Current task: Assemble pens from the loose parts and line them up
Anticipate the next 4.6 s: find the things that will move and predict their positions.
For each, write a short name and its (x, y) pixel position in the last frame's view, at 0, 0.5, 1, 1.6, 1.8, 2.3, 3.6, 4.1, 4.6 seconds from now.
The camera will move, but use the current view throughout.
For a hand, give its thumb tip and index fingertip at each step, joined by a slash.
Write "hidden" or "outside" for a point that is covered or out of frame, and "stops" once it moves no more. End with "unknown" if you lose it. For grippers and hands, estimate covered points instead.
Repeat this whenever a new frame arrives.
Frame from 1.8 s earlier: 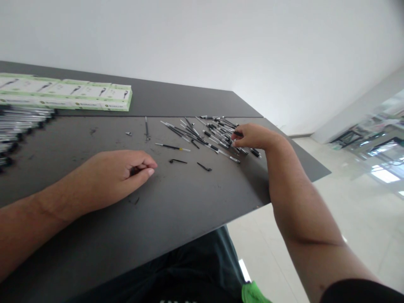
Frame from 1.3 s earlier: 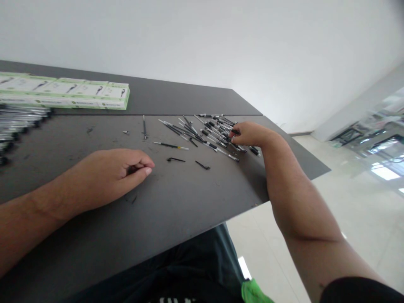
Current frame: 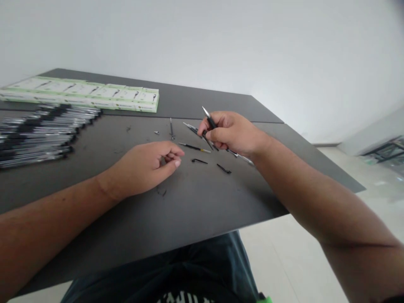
clear pen with black grip: (212, 124) (194, 145) (197, 148) (197, 143) (196, 148) (195, 149) (191, 152) stops
clear pen cap with black clip: (208, 139) (187, 162) (188, 165) (179, 149) (179, 148) (178, 147) (180, 152) (183, 154) (183, 155)
left hand: (178, 163)/(180, 157) (182, 165)/(181, 147) (183, 168)/(189, 158) (176, 153)/(178, 146) (174, 152)/(177, 144) (175, 152)/(177, 143) (178, 155)/(179, 157) (177, 155)/(179, 162) (178, 156)/(179, 164)
right hand: (205, 140)/(200, 134) (187, 164)/(190, 152) (187, 167)/(191, 152) (199, 144)/(197, 152) (198, 149)/(194, 154) (198, 151)/(195, 155) (197, 155)/(192, 155) (196, 155)/(192, 157) (195, 156)/(191, 158)

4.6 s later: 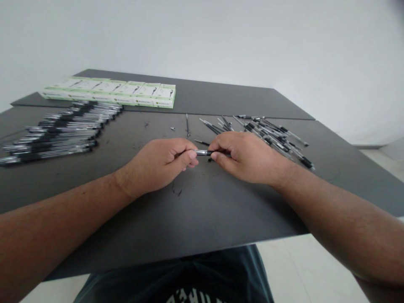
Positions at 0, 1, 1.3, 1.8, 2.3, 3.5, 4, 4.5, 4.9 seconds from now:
clear pen with black grip: (209, 152) (198, 145) (196, 145) (196, 146) (198, 158) hidden hidden hidden hidden
clear pen cap with black clip: (200, 152) (181, 143) (179, 144) (179, 145) hidden hidden hidden hidden hidden
left hand: (195, 154)/(196, 162) (188, 147)/(188, 141) (186, 145)/(186, 145) (190, 150)/(191, 146) (194, 159)/(194, 159) (30, 165)/(30, 172) (47, 164)/(48, 165) (176, 151)/(175, 152) (185, 154)/(183, 154)
right hand: (214, 155)/(209, 157) (214, 148)/(208, 148) (212, 151)/(210, 149) (213, 148)/(209, 150) (208, 157)/(206, 159) (212, 152)/(207, 147) (240, 119)/(235, 117) (251, 123)/(246, 122) (253, 139)/(251, 139)

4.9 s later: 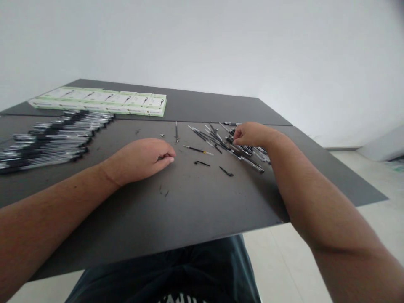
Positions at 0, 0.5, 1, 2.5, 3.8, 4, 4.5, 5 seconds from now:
pen barrel with black grip: hidden hidden hidden (223, 136) (210, 141) (209, 141) (207, 140) (205, 141)
thin black ink refill: hidden hidden hidden hidden (186, 148) (184, 149) (177, 138) (175, 134)
left hand: (173, 159)/(172, 159) (175, 165)/(176, 164) (175, 163)/(175, 164) (176, 165)/(176, 167) (176, 147)/(174, 143) (177, 147)/(172, 145) (159, 131)/(158, 131) (152, 126)/(152, 127)
right hand: (237, 143)/(236, 144) (235, 144)/(238, 147) (236, 133)/(232, 133) (222, 141)/(223, 143) (207, 156)/(206, 151) (206, 159)/(205, 152) (207, 145)/(210, 147) (206, 146)/(210, 149)

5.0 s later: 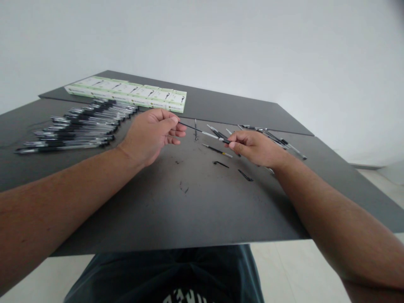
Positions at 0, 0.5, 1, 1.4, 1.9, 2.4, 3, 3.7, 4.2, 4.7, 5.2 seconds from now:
pen barrel with black grip: (227, 141) (226, 144) (226, 144) (225, 145) (214, 156) (213, 157) (211, 155) (210, 157) stops
left hand: (178, 121)/(178, 122) (179, 123)/(179, 123) (181, 122)/(179, 123) (187, 129)/(185, 130) (203, 162)/(209, 148) (200, 158)/(199, 158) (196, 157)/(194, 158) (196, 158)/(194, 159) stops
right hand: (228, 146)/(230, 150) (226, 147)/(227, 152) (226, 148)/(227, 152) (225, 149)/(227, 152) (219, 161)/(217, 163) (219, 162)/(215, 163) (218, 158)/(215, 160) (217, 159)/(216, 162) stops

